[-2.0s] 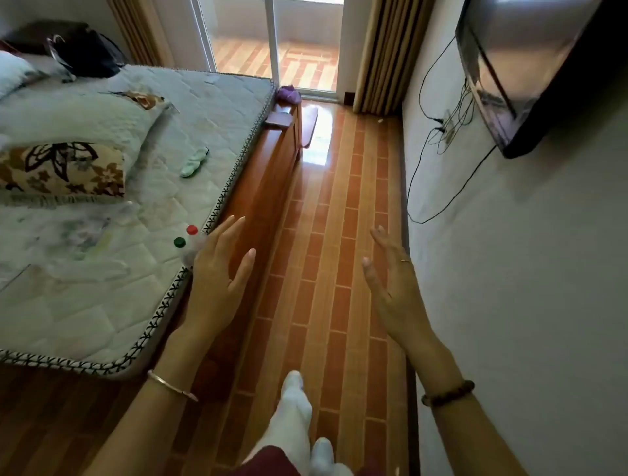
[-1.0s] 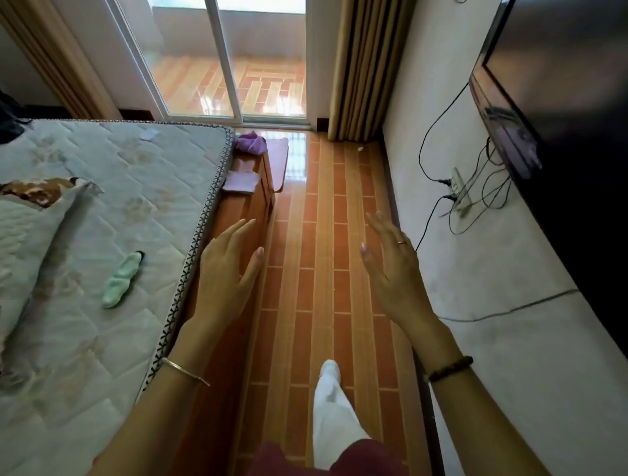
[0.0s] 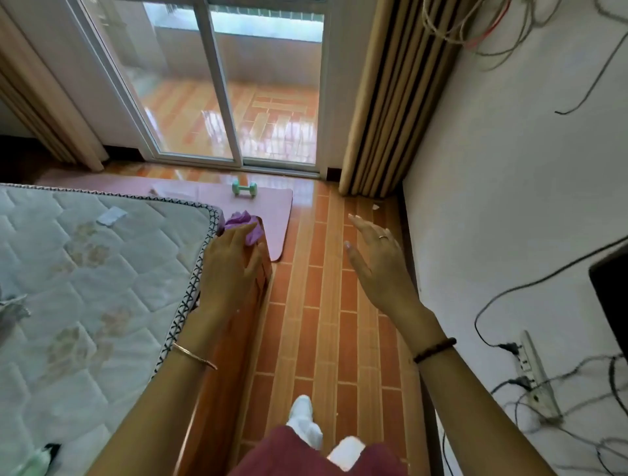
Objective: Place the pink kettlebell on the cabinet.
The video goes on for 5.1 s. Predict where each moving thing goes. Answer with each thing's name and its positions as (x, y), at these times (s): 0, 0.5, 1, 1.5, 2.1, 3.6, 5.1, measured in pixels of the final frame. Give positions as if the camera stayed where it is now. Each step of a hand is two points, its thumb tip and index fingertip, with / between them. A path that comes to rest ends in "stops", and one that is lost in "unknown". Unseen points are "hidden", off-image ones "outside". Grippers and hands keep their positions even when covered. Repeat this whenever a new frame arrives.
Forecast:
pink kettlebell: hidden hidden (255, 237) (255, 237) (255, 237) (254, 234) (281, 147)
left hand: (259, 244)/(253, 229) (277, 165)/(272, 153) (280, 107)/(271, 106) (252, 87)/(243, 84) (231, 94)/(220, 89) (250, 226)/(246, 222) (280, 118)/(271, 125)
right hand: (348, 241)/(351, 216) (342, 153)/(345, 139) (332, 94)/(331, 82) (290, 55)/(285, 54) (254, 77)/(245, 71) (253, 218)/(247, 220) (275, 119)/(269, 122)

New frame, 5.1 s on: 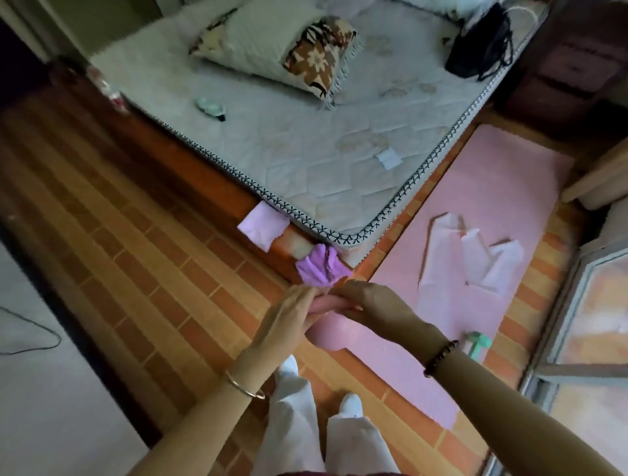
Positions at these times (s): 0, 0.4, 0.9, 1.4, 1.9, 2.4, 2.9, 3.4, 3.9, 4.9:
pink kettlebell: (329, 326) (233, 298) (130, 239) (84, 184) (23, 140) outside outside outside outside outside
left hand: (326, 315)/(325, 296) (204, 285)/(203, 276) (85, 225)/(87, 215) (44, 162)/(45, 163) outside outside outside outside outside outside
right hand: (340, 312)/(328, 293) (225, 280)/(212, 266) (112, 216)/(91, 204) (54, 155)/(41, 147) outside outside outside outside outside outside

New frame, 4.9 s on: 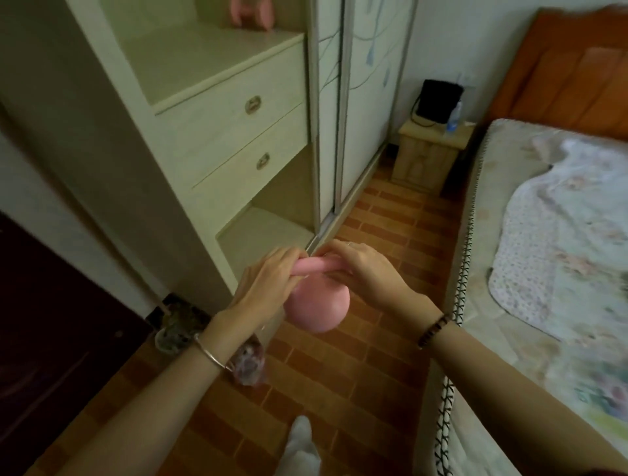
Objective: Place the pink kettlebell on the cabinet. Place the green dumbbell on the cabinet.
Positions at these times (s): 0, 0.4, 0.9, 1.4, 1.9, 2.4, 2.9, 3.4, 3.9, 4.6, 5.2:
pink kettlebell: (317, 297) (331, 209) (353, 129) (325, 63) outside outside (229, 5) (229, 5) outside outside hidden
left hand: (303, 274)/(304, 260) (321, 183)/(327, 171) (342, 105)/(344, 93) (320, 24)/(318, 17) outside outside outside outside outside (252, 79)/(239, 72) (304, 230)/(286, 237)
right hand: (321, 271)/(319, 253) (337, 180)/(340, 165) (356, 95)/(356, 82) (328, 26)/(328, 13) outside outside outside outside outside (272, 56)/(256, 51) (287, 168)/(263, 174)

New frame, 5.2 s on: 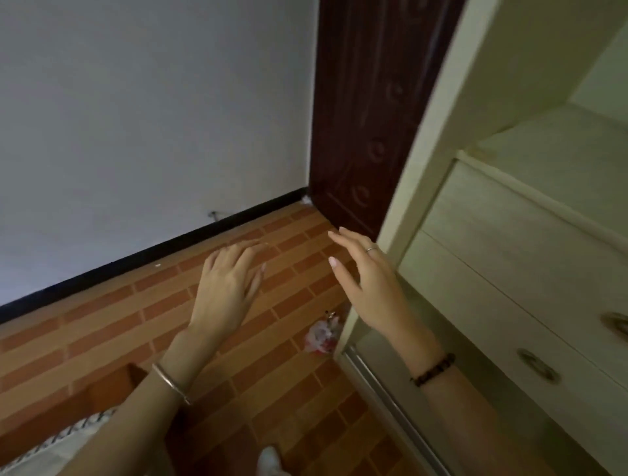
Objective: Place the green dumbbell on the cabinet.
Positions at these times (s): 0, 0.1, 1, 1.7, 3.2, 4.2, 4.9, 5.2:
left hand: (262, 266)/(262, 248) (223, 266)/(223, 246) (76, 229)/(68, 217) outside outside unknown
right hand: (333, 258)/(330, 233) (292, 255)/(289, 231) (137, 193)/(128, 182) outside outside unknown

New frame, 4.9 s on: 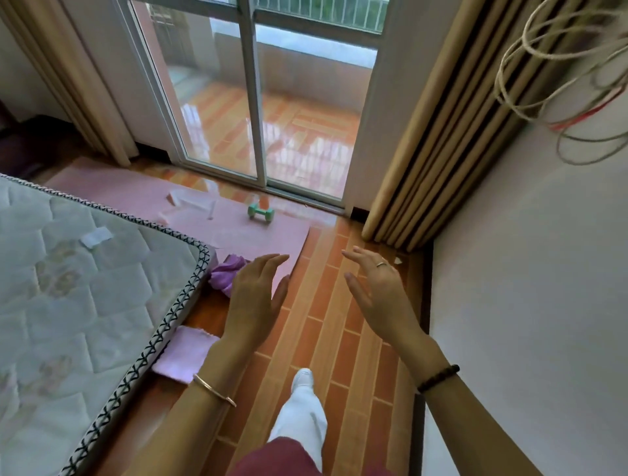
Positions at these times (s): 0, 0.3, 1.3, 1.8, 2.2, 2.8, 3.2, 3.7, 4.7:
green dumbbell: (260, 212) (260, 212) (260, 212) (260, 212) (260, 212) (260, 212) (258, 211) (256, 204) (253, 89)
left hand: (285, 276)/(285, 258) (296, 192)/(294, 182) (282, 107)/(278, 99) (256, 102)/(252, 96) (251, 144)/(246, 141) (251, 204)/(247, 200) (255, 214)/(251, 213) (249, 210)/(244, 207) (258, 110)/(246, 110)
right hand: (347, 272)/(346, 251) (351, 185)/(351, 171) (317, 88)/(311, 81) (282, 92)/(277, 91) (271, 134)/(267, 134) (261, 193)/(258, 191) (259, 210)/(258, 208) (256, 202)/(255, 202) (255, 79)/(248, 82)

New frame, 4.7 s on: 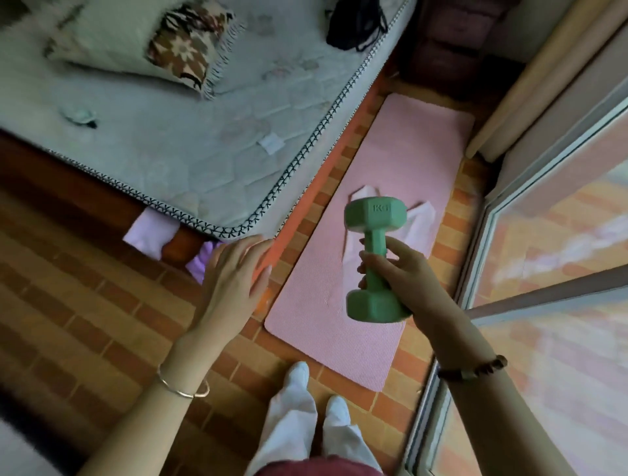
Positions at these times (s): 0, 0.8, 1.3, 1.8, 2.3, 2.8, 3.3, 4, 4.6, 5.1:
green dumbbell: (376, 259) (68, 290) outside outside outside outside outside outside outside outside
left hand: (268, 264)/(270, 242) outside outside outside outside outside outside outside outside outside
right hand: (365, 255)/(362, 243) (44, 298)/(68, 289) outside outside outside outside outside outside outside outside

